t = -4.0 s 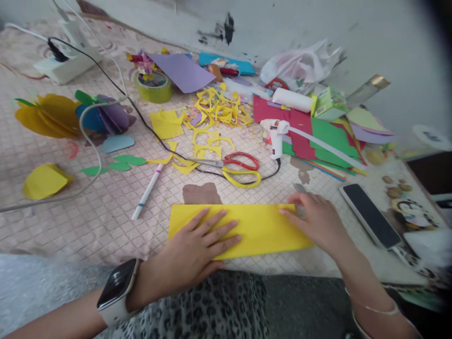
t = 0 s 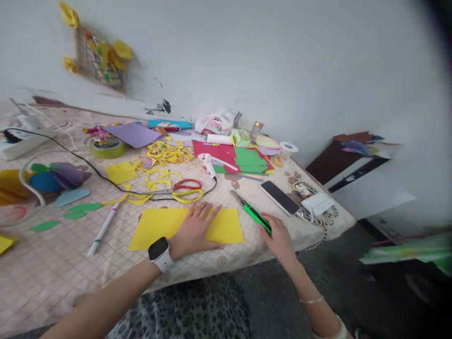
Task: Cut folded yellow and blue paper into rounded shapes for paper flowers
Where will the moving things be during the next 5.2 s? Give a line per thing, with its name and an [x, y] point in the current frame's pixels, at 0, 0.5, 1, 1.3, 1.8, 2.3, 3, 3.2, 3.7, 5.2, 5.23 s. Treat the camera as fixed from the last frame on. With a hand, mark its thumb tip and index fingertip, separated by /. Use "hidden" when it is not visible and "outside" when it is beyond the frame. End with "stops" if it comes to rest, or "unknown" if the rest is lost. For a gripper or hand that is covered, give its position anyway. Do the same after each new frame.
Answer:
green and black utility knife: [254, 215] [266, 228] [273, 240] [269, 246] [268, 246] [271, 252] [266, 253] [266, 254] [258, 254] [229, 257] [229, 257]
left hand: [224, 248]/[222, 207] [224, 245]/[223, 204] [224, 247]/[227, 211] [222, 245]/[234, 226] [224, 248]/[234, 229] unknown
right hand: [260, 224]/[260, 217] [275, 236]/[272, 227] [285, 248]/[278, 238] [282, 253]/[273, 241] [278, 252]/[269, 242] [282, 259]/[273, 246] [275, 260]/[266, 248] [276, 262]/[267, 250] [269, 262]/[260, 249] [239, 266]/[232, 252] [238, 266]/[231, 252]

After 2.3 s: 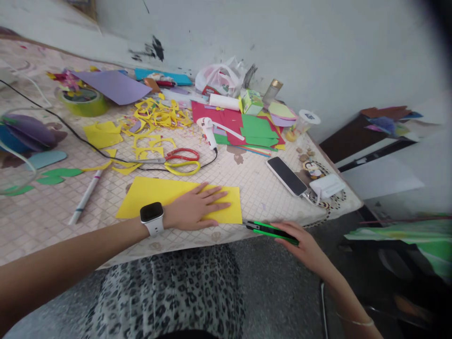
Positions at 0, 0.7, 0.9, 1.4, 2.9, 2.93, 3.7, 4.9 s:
folded yellow paper: [182, 201] [181, 201] [181, 201] [181, 201] [182, 201] [182, 201] [183, 205] [192, 207]
green and black utility knife: [268, 231] [262, 232] [261, 233] [253, 233] [221, 235] [220, 236] [224, 234] [220, 237]
right hand: [278, 238]/[270, 226] [271, 240]/[263, 227] [271, 241]/[264, 229] [264, 241]/[257, 227] [233, 244]/[227, 229] stops

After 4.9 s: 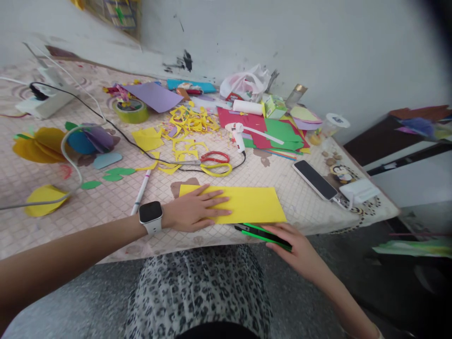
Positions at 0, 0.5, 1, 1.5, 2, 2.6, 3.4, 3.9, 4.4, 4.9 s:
folded yellow paper: [230, 204] [229, 204] [231, 204] [233, 204] [231, 204] [230, 205] [229, 204] [230, 206] [228, 205] [212, 207]
green and black utility knife: [259, 234] [249, 234] [237, 234] [224, 233] [215, 234] [243, 261] [297, 193] stops
right hand: [269, 242]/[261, 227] [258, 242]/[249, 228] [247, 242]/[238, 228] [235, 243]/[225, 229] [225, 243]/[216, 229] [259, 272]/[247, 254] [271, 226]/[267, 206] [285, 210]/[271, 209] [285, 216]/[282, 184] [220, 194]/[223, 201]

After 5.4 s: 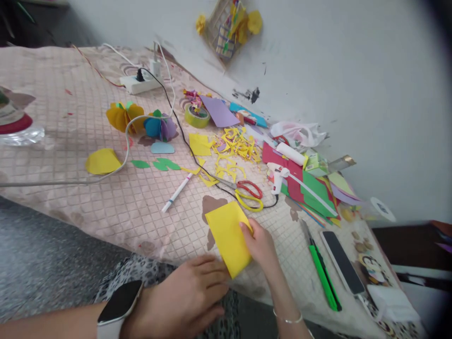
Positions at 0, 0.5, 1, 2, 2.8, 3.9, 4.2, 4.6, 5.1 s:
folded yellow paper: [231, 236] [230, 234] [230, 237] [230, 237] [232, 233] [234, 230] [234, 231] [235, 215] [232, 218]
left hand: [227, 314]/[239, 290] [245, 256]/[249, 225] [243, 257]/[243, 224] [243, 252]/[242, 221] [240, 252]/[242, 224] [242, 286]/[255, 265] [238, 279]/[244, 270] [231, 257]/[239, 250] [208, 261]/[218, 257]
right hand: [242, 223]/[242, 232] [247, 228]/[241, 231] [244, 226]/[241, 232] [244, 226]/[242, 232] [237, 266]/[235, 243] [257, 279]/[256, 252] [254, 279]/[251, 256] [236, 270]/[239, 242] [236, 270]/[238, 243]

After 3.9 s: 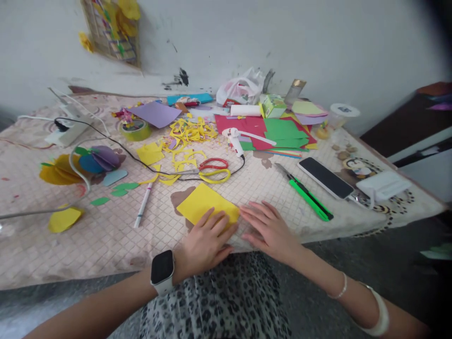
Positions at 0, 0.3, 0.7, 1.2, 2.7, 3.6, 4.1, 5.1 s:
folded yellow paper: [208, 208] [208, 208] [201, 196] [201, 199] [197, 205] [197, 205] [198, 206] [200, 202]
green and black utility knife: [307, 195] [307, 195] [307, 195] [307, 195] [263, 211] [265, 217] [265, 218] [250, 214]
left hand: [232, 248]/[237, 226] [226, 244]/[231, 234] [209, 231]/[217, 222] [191, 244]/[199, 237] [217, 226]/[222, 203] [216, 226]/[223, 203] [216, 227]/[223, 204] [216, 226]/[224, 211]
right hand: [243, 235]/[236, 215] [242, 237]/[232, 220] [222, 238]/[217, 215] [223, 238]/[218, 216] [277, 217]/[269, 207] [282, 222]/[274, 211] [282, 222]/[273, 211] [269, 216]/[261, 210]

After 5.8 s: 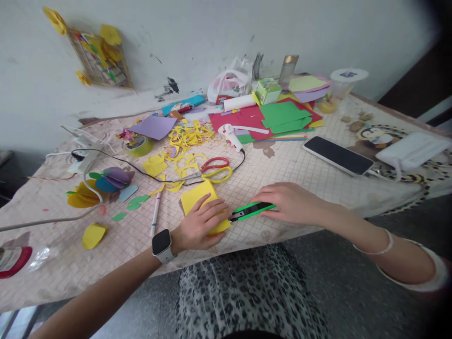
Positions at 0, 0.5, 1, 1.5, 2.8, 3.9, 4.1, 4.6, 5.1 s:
green and black utility knife: [249, 211] [257, 237] [256, 242] [255, 247] [230, 257] [286, 196] [275, 179] [284, 184] [284, 184]
left hand: [224, 232]/[232, 215] [221, 247]/[237, 225] [221, 247]/[237, 226] [222, 254]/[237, 226] [221, 248]/[237, 225] [218, 253]/[227, 222] [219, 251]/[221, 229] [216, 235]/[219, 226] [210, 222]/[222, 212]
right hand: [262, 212]/[253, 207] [269, 244]/[258, 233] [272, 250]/[254, 237] [271, 256]/[252, 241] [244, 265]/[230, 246] [295, 210]/[289, 196] [282, 186]/[280, 175] [223, 224]/[220, 225] [227, 216]/[222, 207]

